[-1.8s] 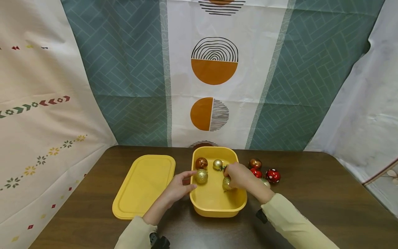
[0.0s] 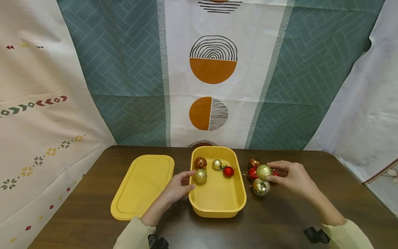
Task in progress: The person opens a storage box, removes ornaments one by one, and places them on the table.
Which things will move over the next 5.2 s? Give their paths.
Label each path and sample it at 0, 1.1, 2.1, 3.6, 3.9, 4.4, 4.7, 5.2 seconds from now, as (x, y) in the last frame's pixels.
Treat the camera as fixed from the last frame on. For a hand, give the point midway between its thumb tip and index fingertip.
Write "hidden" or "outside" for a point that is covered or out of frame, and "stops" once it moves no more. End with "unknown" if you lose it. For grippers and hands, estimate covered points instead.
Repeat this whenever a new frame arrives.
gold glitter ball ornament: (264, 172) (280, 188) (275, 189) stops
right hand: (266, 172) (280, 187) (277, 191) (214, 176) (206, 176) (199, 176) (199, 177) (199, 180)

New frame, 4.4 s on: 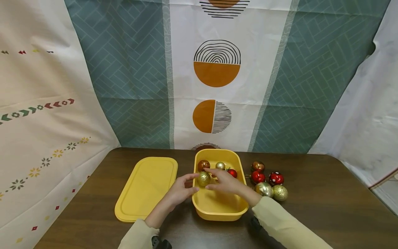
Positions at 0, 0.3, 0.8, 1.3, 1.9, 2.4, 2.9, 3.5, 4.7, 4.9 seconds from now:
gold glitter ball ornament: (203, 179) (203, 180) (204, 184) (219, 175) (247, 161) (269, 159) (273, 164) stops
right hand: (203, 178) (202, 180) (203, 182) (219, 175) (248, 161) (271, 157) (274, 162) (272, 165) (273, 161) (267, 159)

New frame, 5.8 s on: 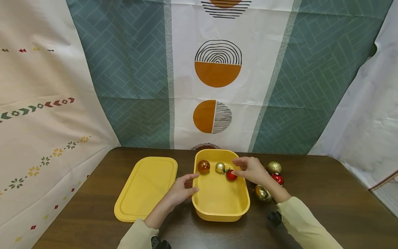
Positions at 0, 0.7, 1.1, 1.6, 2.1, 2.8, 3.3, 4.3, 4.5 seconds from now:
small red ball ornament: (231, 175) (230, 175) (230, 175) (229, 173) (244, 162) (269, 170) (267, 171) (264, 174) (264, 174)
right hand: (231, 167) (227, 177) (229, 177) (227, 175) (244, 162) (269, 169) (267, 170) (263, 172) (263, 173)

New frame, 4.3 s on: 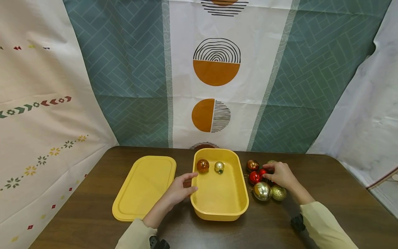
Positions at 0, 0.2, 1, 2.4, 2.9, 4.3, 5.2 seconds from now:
small shiny gold ball ornament: (219, 167) (219, 167) (219, 167) (219, 167) (218, 168) (251, 155) (285, 161)
right hand: (262, 171) (262, 172) (253, 167) (217, 165) (217, 169) (251, 155) (286, 160)

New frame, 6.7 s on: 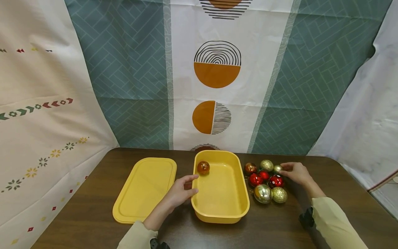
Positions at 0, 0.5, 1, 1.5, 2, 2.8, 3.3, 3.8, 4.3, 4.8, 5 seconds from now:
shiny copper ball ornament: (203, 168) (203, 168) (203, 168) (203, 168) (203, 168) (203, 168) (203, 168) (203, 174) (202, 179) (207, 177) (216, 172)
right hand: (279, 170) (276, 170) (276, 170) (273, 162) (243, 163) (208, 168) (204, 169) (203, 173) (202, 179) (206, 177) (215, 172)

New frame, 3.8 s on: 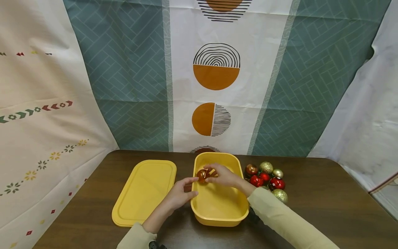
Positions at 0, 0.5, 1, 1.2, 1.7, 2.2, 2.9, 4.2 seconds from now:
shiny copper ball ornament: (203, 176) (202, 182) (207, 179) (216, 174) (247, 163) (277, 165) (289, 178) (285, 180)
right hand: (202, 175) (202, 181) (205, 179) (214, 174) (247, 163) (279, 164) (289, 177) (285, 179)

